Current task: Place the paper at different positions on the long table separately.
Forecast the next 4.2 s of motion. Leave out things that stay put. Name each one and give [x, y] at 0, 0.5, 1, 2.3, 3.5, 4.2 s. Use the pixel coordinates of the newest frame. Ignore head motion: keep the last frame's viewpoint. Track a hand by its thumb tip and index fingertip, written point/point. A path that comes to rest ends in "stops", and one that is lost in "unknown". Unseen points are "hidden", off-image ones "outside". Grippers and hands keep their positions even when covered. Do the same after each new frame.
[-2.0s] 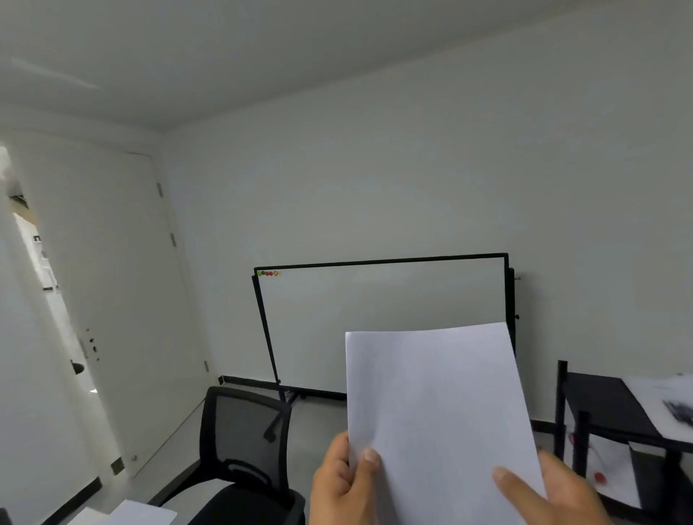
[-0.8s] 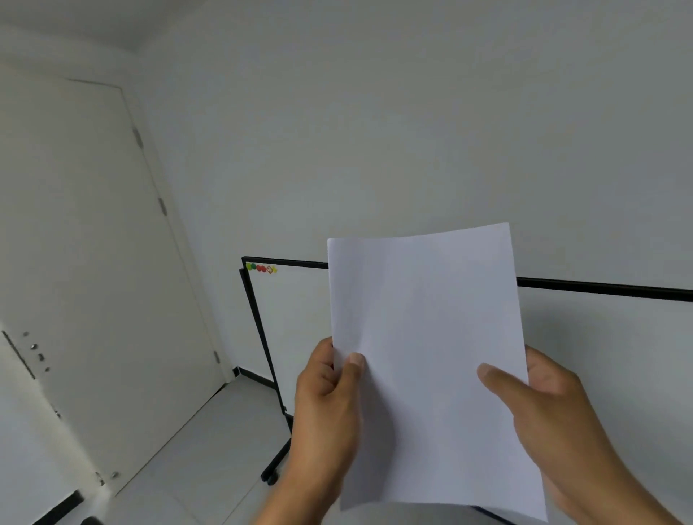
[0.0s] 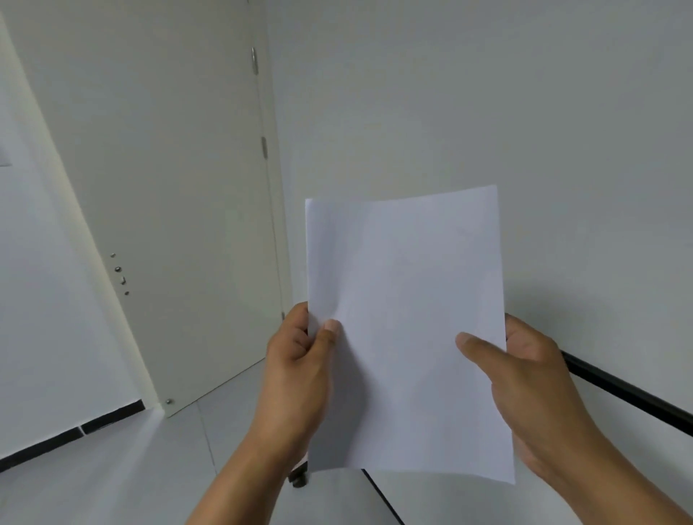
white paper sheet: [407, 333] [273, 266] [171, 234] outside outside hidden
left hand: [328, 322]/[345, 316] [222, 265]/[233, 262] [120, 240]/[131, 238] outside outside unknown
right hand: [465, 337]/[449, 311] [300, 264]/[293, 256] [194, 234]/[186, 229] outside outside unknown

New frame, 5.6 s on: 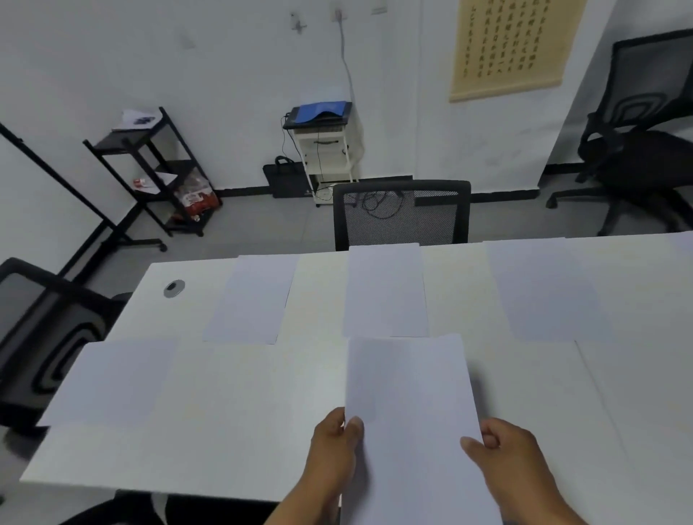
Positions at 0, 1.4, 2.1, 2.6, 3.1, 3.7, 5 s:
white paper sheet: [414, 433] [275, 406] [323, 421] [338, 421] [408, 431] outside [626, 417]
white paper sheet: hidden [402, 450] [418, 442] [427, 435] [357, 405] stops
left hand: [353, 428]/[369, 434] [239, 404]/[255, 401] [282, 415]/[298, 412] [295, 407]/[310, 407] [359, 395]/[376, 395] [523, 444]/[551, 454] [476, 416]/[490, 415]
right hand: [462, 445]/[468, 454] [431, 441]/[441, 450] [421, 432]/[439, 426] [423, 430]/[445, 427] [474, 412]/[477, 447] [687, 488]/outside outside

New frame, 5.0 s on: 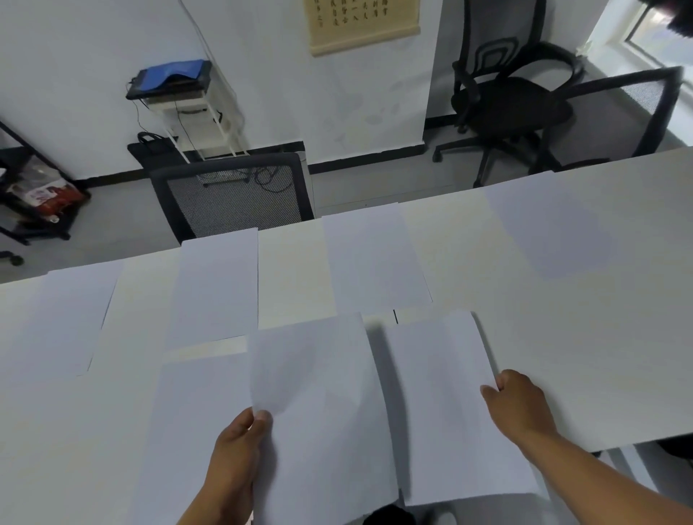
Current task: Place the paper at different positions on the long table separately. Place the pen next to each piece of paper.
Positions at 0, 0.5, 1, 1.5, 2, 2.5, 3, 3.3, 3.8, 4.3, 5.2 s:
white paper sheet: [322, 422] [347, 414] [501, 392] outside outside outside outside outside outside hidden hidden
left hand: [267, 418]/[284, 413] [291, 408]/[308, 406] [399, 383]/[415, 389] [569, 402]/[584, 420] [586, 371]/[591, 388] [567, 355]/[570, 376] [571, 349]/[566, 377] [562, 346]/[561, 378] [476, 387]/[451, 390] unknown
right hand: [492, 388]/[505, 403] [485, 385]/[500, 396] [519, 357]/[519, 392] [689, 372]/outside [681, 338]/outside [662, 333]/outside [661, 332]/[681, 333] [674, 321]/[683, 331] [613, 323]/[568, 306] unknown

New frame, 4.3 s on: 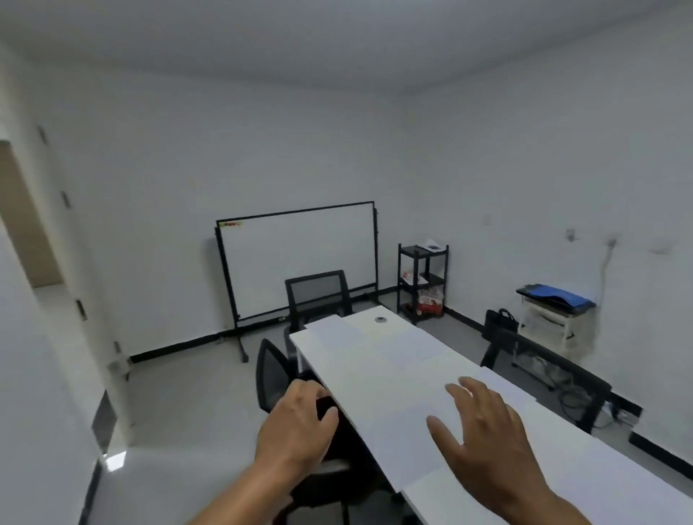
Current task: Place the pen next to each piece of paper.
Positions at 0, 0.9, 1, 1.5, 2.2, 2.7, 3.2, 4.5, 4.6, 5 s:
left hand: [333, 402]/[326, 394] [160, 284]/[140, 269] [153, 277]/[132, 263] [117, 254]/[103, 242] [146, 222]/[135, 212] [185, 213]/[178, 204] [239, 206]/[238, 200] [346, 203]/[350, 197] [354, 204]/[359, 199] [386, 207]/[390, 202]
right hand: [438, 417]/[446, 388] [200, 287]/[214, 261] [194, 280]/[206, 255] [148, 253]/[160, 235] [163, 220]/[172, 210] [196, 212]/[204, 203] [247, 206]/[257, 199] [350, 204]/[360, 200] [358, 205]/[368, 201] [390, 207]/[401, 204]

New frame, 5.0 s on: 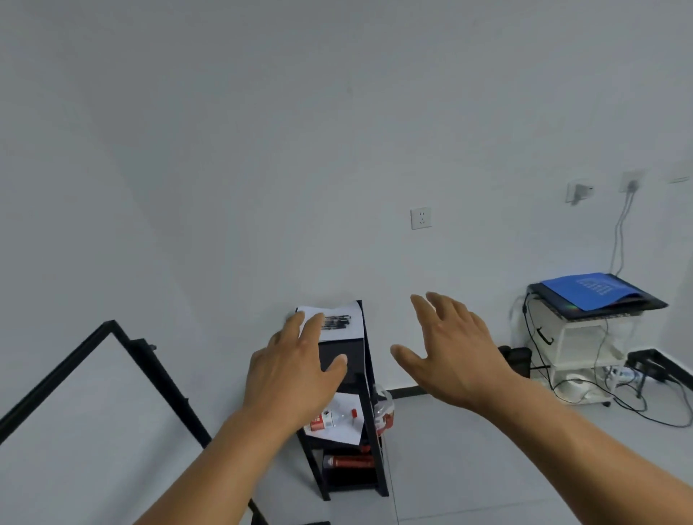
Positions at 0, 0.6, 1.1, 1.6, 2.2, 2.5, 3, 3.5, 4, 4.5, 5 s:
bunch of black pens: [337, 322] [337, 322] [337, 322] [337, 322] [337, 322] [337, 322] [330, 325] [329, 326] [325, 326] [291, 302] [265, 291]
left hand: [343, 349]/[319, 306] [347, 248]/[331, 230] [373, 223]/[357, 211] [344, 247]/[324, 247] [329, 302]/[317, 312] [334, 319]/[330, 328] [338, 328]/[333, 338] [335, 330]/[332, 338] [333, 329]/[327, 338] [295, 310]/[290, 319] [285, 313]/[271, 323]
right hand: [394, 340]/[417, 291] [368, 245]/[380, 220] [388, 219]/[394, 202] [356, 240]/[350, 231] [334, 290]/[333, 290] [334, 314]/[335, 311] [335, 328]/[329, 316] [333, 329]/[329, 320] [331, 324]/[330, 322] [297, 305]/[300, 303] [278, 297]/[284, 297]

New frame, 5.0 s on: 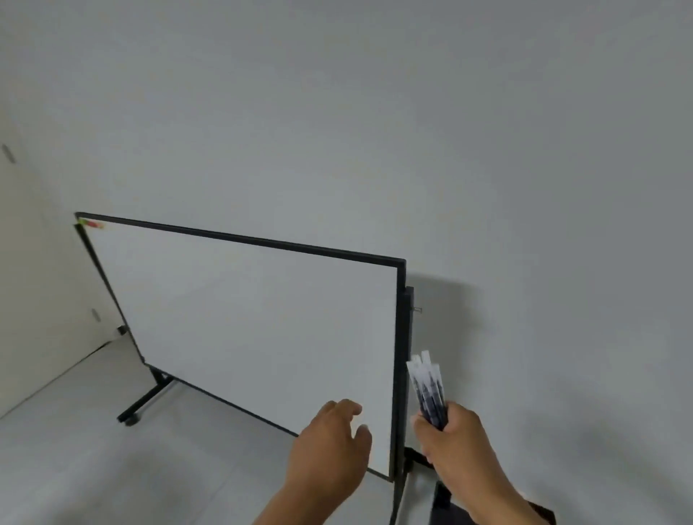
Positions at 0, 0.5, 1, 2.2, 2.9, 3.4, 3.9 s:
bunch of black pens: [430, 395] [217, 424] outside outside outside outside outside
left hand: [361, 415]/[360, 397] [121, 519]/[122, 502] outside outside outside outside outside
right hand: [415, 417]/[423, 433] [188, 465]/[202, 475] outside outside outside outside outside

